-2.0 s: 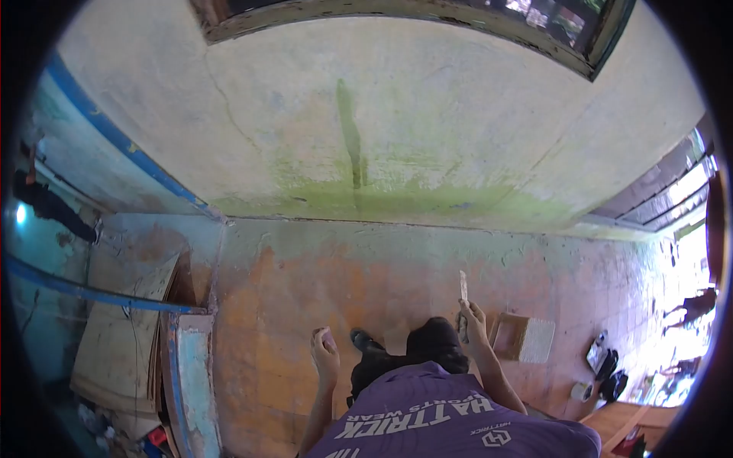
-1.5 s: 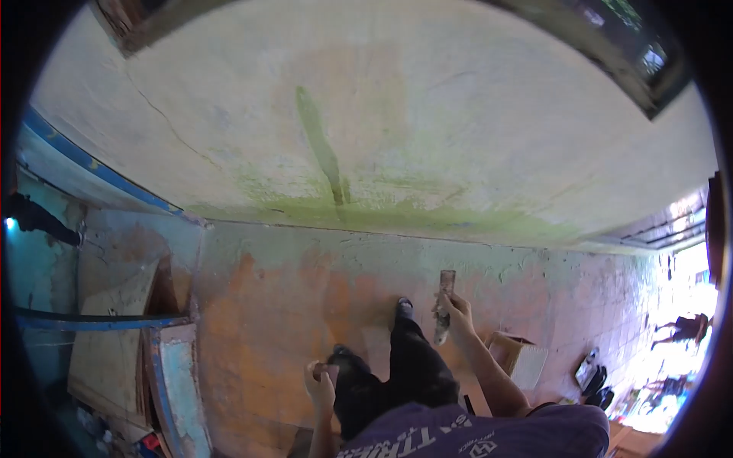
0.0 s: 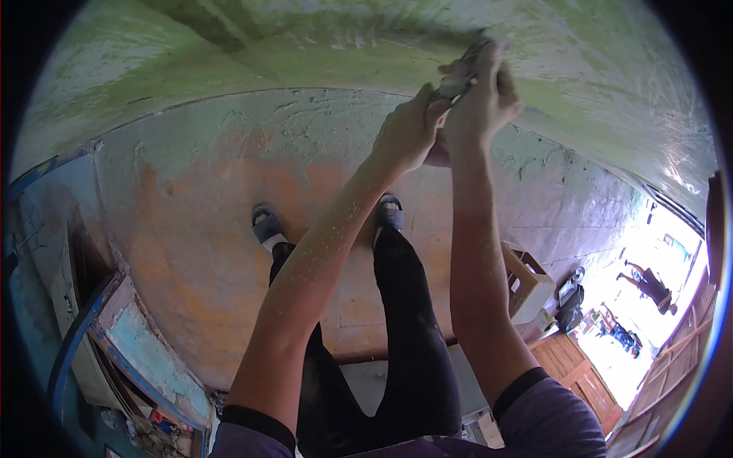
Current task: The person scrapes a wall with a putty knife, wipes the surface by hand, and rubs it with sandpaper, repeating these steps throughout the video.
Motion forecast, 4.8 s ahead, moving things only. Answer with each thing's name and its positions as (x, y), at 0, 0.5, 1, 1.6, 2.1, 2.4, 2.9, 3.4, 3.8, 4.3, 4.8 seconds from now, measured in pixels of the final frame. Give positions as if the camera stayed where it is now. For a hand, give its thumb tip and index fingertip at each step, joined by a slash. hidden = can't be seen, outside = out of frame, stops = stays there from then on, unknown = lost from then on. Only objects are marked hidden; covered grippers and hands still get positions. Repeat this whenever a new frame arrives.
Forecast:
paint-crusted metal putty knife: (460, 73) (457, 81) (458, 80) (443, 66) (438, 78) (426, 71) (409, 83) (403, 299) (460, 451) (512, 447) (538, 426)
folded reddish sandpaper: (438, 151) (441, 163) (447, 158) (429, 144) (426, 154) (418, 143) (402, 155) (372, 341) (304, 426) outside hidden
left hand: (446, 98)/(433, 106) (441, 114)/(433, 119) (451, 106)/(441, 109) (429, 95)/(421, 101) (423, 103)/(416, 109) (417, 96)/(410, 102) (401, 108)/(394, 113) (382, 318)/(374, 298) (319, 434)/(290, 416) outside/(312, 456) unknown
right hand: (491, 44)/(465, 58) (478, 50)/(458, 69) (485, 54)/(465, 69) (466, 46)/(455, 78) (460, 47)/(444, 67) (450, 39)/(439, 69) (427, 50)/(418, 75) (388, 320)/(402, 316) (458, 453)/(449, 449) (502, 452)/(499, 450) (529, 435)/(533, 421)

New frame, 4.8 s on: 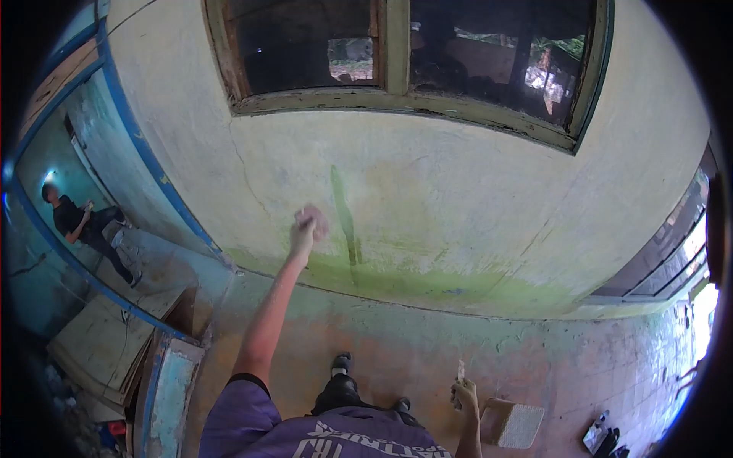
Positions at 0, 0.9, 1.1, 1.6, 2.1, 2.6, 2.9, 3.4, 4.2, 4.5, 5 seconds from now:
paint-crusted metal putty knife: (459, 382) (417, 361) (429, 359) (510, 323) (573, 227) (575, 236) (484, 266) (422, 319) (463, 370) (482, 393) (498, 411)
folded reddish sandpaper: (312, 222) (399, 176) (417, 172) (472, 186) (452, 276) (397, 299) (400, 287) (359, 284) (384, 335) (376, 270) (474, 132)
left hand: (313, 218)/(314, 217) (394, 183)/(408, 171) (409, 182)/(426, 171) (466, 194)/(482, 187) (455, 278)/(457, 274) (393, 284)/(390, 288) (395, 278)/(399, 276) (356, 276)/(354, 276) (379, 329)/(389, 324) (374, 270)/(380, 260) (483, 146)/(484, 127)
right hand: (454, 387)/(455, 381) (407, 362)/(405, 368) (422, 359)/(420, 362) (504, 329)/(513, 320) (573, 225)/(573, 226) (581, 230)/(577, 231) (486, 264)/(482, 260) (420, 317)/(423, 317) (465, 371)/(463, 366) (485, 394)/(483, 388) (500, 408)/(501, 402)

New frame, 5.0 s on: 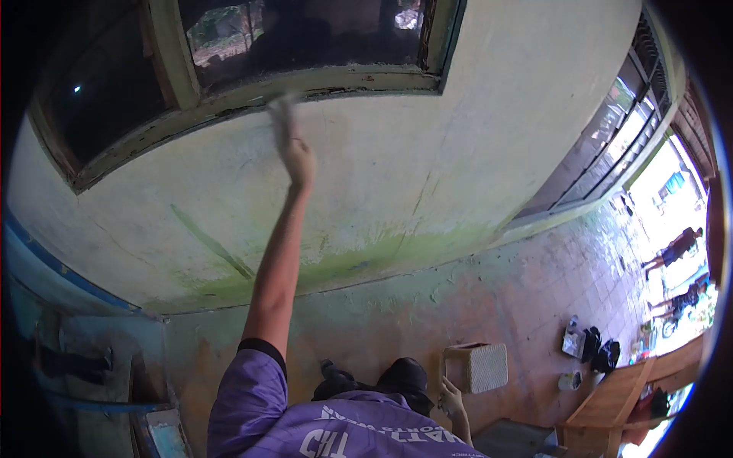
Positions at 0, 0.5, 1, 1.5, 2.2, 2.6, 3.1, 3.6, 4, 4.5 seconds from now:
paint-crusted metal putty knife: (442, 387) (478, 320) (422, 286) (368, 254) (369, 252) (371, 254) (366, 254) (368, 251) (375, 250) (378, 243)
folded reddish sandpaper: (283, 117) (400, 144) (411, 340) (379, 301) (380, 286) (381, 291) (377, 289) (377, 286) (384, 289) (388, 282)
left hand: (301, 129)/(293, 106) (398, 152)/(415, 136) (407, 324)/(407, 325) (374, 275)/(363, 274) (372, 266)/(374, 271) (374, 270)/(374, 275) (370, 266)/(370, 269) (368, 264)/(369, 272) (377, 264)/(379, 271) (380, 259)/(380, 265)
right hand: (443, 385)/(442, 377) (477, 315)/(472, 316) (418, 280)/(421, 287) (367, 249)/(367, 251) (366, 243)/(367, 251) (367, 245)/(370, 254) (362, 246)/(364, 253) (366, 241)/(366, 248) (373, 242)/(374, 251) (375, 232)/(376, 242)

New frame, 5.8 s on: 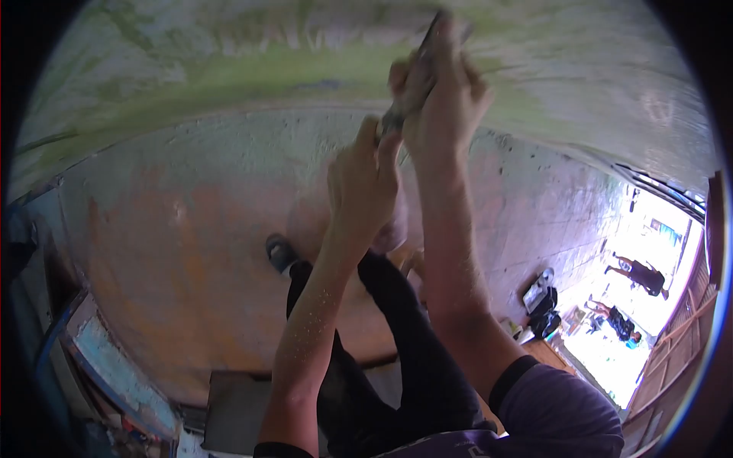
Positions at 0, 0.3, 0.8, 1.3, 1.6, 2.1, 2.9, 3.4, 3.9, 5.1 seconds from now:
paint-crusted metal putty knife: (417, 78) (404, 72) (446, 62) (455, 38) (429, 49) (401, 296) (494, 408) outside hidden hidden
folded reddish sandpaper: (392, 227) (385, 218) (418, 220) (417, 239) (409, 241) (381, 362) outside (216, 452) (172, 446) hidden
left hand: (389, 138)/(379, 142) (380, 131)/(375, 135) (421, 117)/(412, 121) (419, 122)/(404, 124) (408, 118)/(394, 116) (383, 302)/(388, 322) outside (193, 452)/(200, 446) (168, 450)/(172, 441) unknown
right hand: (442, 26)/(419, 54) (419, 22)/(404, 70) (479, 14)/(454, 55) outside/(453, 33) outside/(441, 39) (403, 295)/(402, 289) (480, 428)/(505, 394) outside unknown

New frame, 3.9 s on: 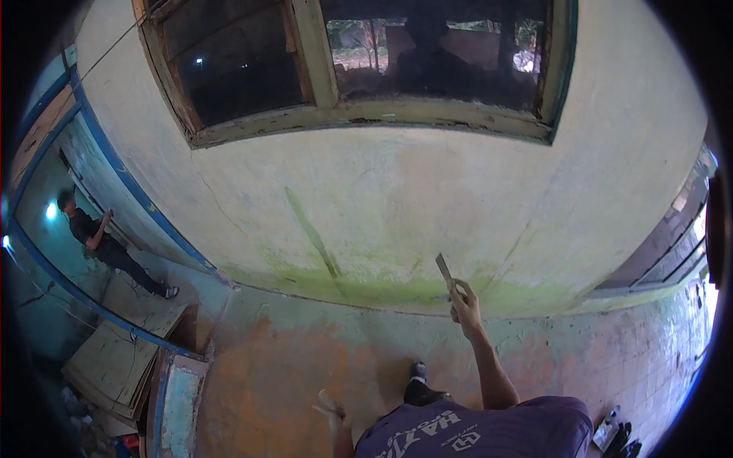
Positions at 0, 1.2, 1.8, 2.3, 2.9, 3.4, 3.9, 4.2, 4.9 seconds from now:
paint-crusted metal putty knife: (451, 285) (372, 170) (355, 166) (350, 149) (356, 162) (354, 163) (431, 174) (440, 176) (495, 251)
folded reddish sandpaper: (329, 402) (296, 295) (273, 288) (279, 292) (277, 295) (264, 285) (285, 275) (310, 240) (446, 161)
left hand: (324, 402)/(332, 400) (284, 291)/(295, 289) (268, 294)/(270, 283) (281, 309)/(275, 295) (275, 296)/(279, 291) (261, 287)/(264, 281) (277, 273)/(279, 264) (302, 241)/(300, 235) (440, 172)/(453, 160)
right hand: (451, 293)/(452, 281) (371, 188)/(374, 169) (352, 183)/(353, 164) (348, 167)/(351, 149) (354, 179)/(357, 161) (352, 181)/(356, 161) (423, 191)/(433, 172) (436, 192)/(444, 173) (494, 265)/(500, 252)

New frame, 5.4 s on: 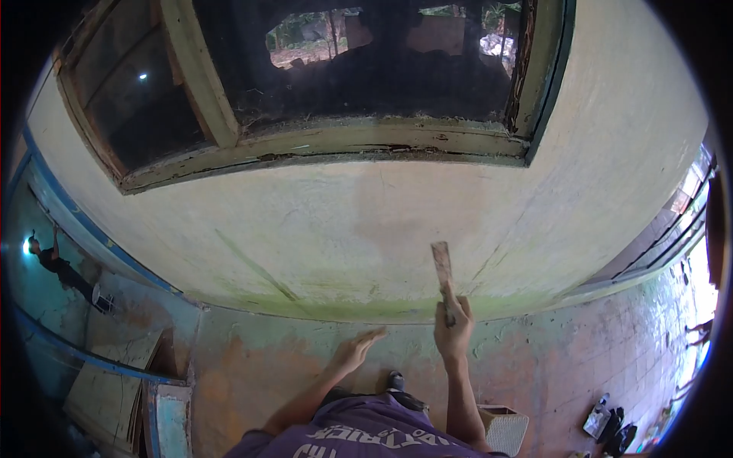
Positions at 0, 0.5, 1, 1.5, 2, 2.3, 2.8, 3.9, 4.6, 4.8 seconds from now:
paint-crusted metal putty knife: (447, 283) (389, 216) (383, 213) (393, 232) (401, 234) (443, 236) (451, 226) (470, 232) (508, 225) (499, 239)
folded reddish sandpaper: (369, 337) (293, 364) (277, 352) (285, 355) (291, 364) (295, 373) (322, 374) (319, 370) (323, 368) (322, 364)
left hand: (371, 343)/(382, 331) (292, 368)/(294, 360) (278, 357)/(279, 351) (284, 359)/(283, 354) (292, 367)/(292, 366) (295, 374)/(294, 376) (323, 376)/(322, 378) (320, 373)/(318, 378) (322, 371)/(320, 371) (321, 367)/(319, 368)
right hand: (443, 306)/(447, 283) (384, 239)/(386, 217) (379, 239)/(382, 214) (388, 255)/(393, 230) (393, 256)/(402, 233) (432, 256)/(444, 234) (441, 252)/(453, 226) (458, 251)/(470, 230) (496, 244)/(510, 226) (489, 253)/(502, 237)

